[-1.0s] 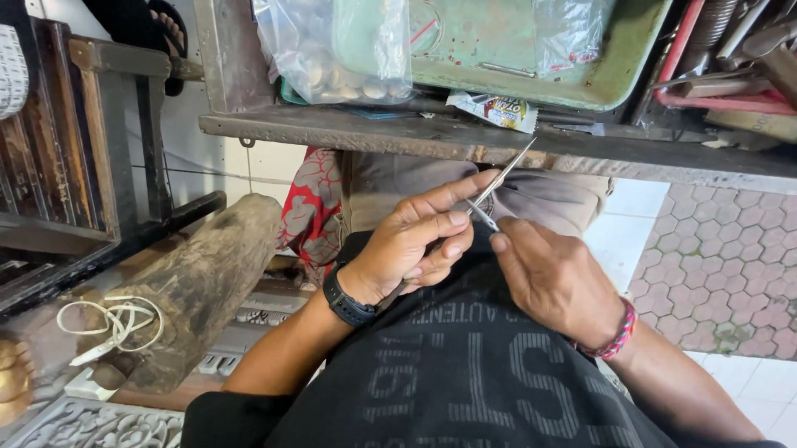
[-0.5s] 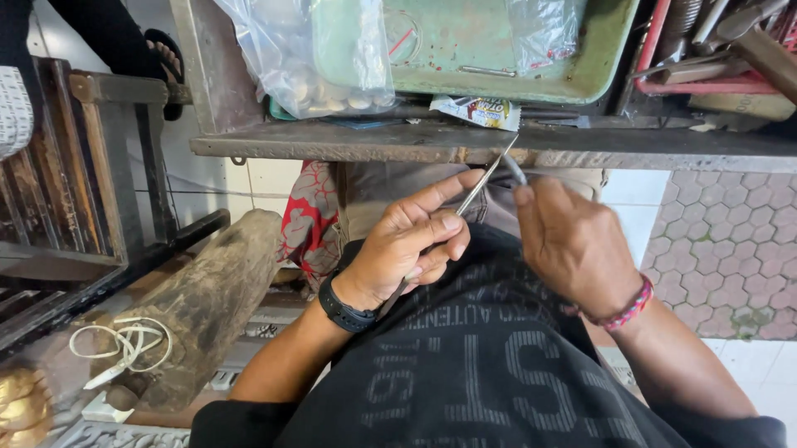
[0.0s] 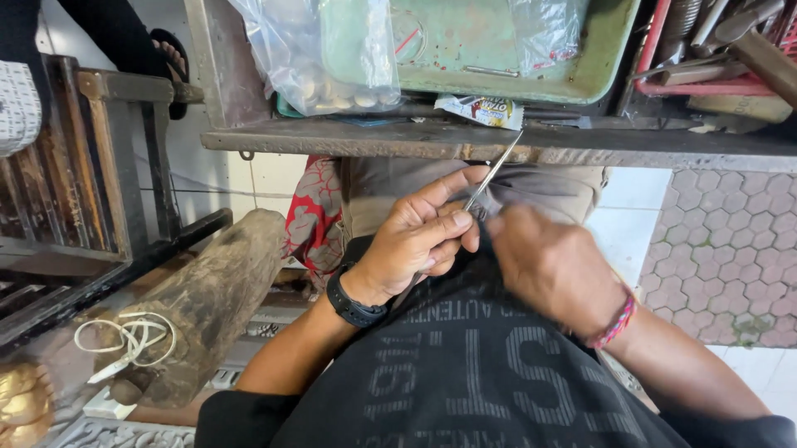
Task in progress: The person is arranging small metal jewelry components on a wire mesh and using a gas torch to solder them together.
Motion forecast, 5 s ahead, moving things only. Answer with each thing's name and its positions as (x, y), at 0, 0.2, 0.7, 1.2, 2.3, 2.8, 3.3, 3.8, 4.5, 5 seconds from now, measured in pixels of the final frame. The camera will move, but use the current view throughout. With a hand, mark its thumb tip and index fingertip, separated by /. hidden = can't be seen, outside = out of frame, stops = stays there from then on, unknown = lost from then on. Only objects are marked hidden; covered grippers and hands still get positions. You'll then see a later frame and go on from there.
short steel burnishing tool: (484, 212) (491, 202) (519, 179) (522, 166) (516, 177) (529, 165) (496, 209) (533, 163) (530, 168) outside
left hand: (466, 218)/(480, 172) (468, 220)/(482, 173) (466, 217)/(487, 174) (465, 216)/(487, 175) (476, 216)/(489, 170) (472, 214)/(495, 173) (472, 214)/(492, 176) (479, 214)/(494, 173) (485, 213)/(496, 169) (478, 205)/(494, 156)
right hand: (508, 208)/(524, 229) (507, 207)/(527, 224) (525, 194)/(545, 207) (515, 207)/(530, 221) (527, 203)/(547, 215) (535, 188)/(555, 204) (517, 211)/(532, 227) (524, 202)/(549, 216) (526, 205)/(546, 218) outside

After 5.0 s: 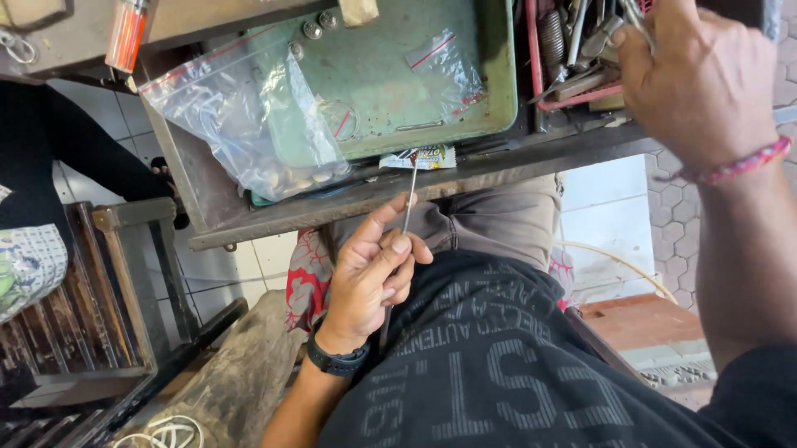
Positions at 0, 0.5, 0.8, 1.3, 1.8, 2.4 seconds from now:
long thin pointed metal tool: (407, 218) (426, 224) (428, 222) (427, 209) stops
small wooden-handled hammer: (608, 63) (618, 56) (623, 52) (611, 113) (456, 196) (455, 197)
left hand: (405, 240)/(410, 198) (420, 246)/(431, 213) (422, 243)/(435, 214) (422, 231)/(437, 207) stops
right hand: (621, 23)/(659, 53) (605, 49)/(644, 25) (619, 69)/(651, 45) (610, 144)/(622, 94) (485, 223)/(472, 201) (484, 223)/(460, 201)

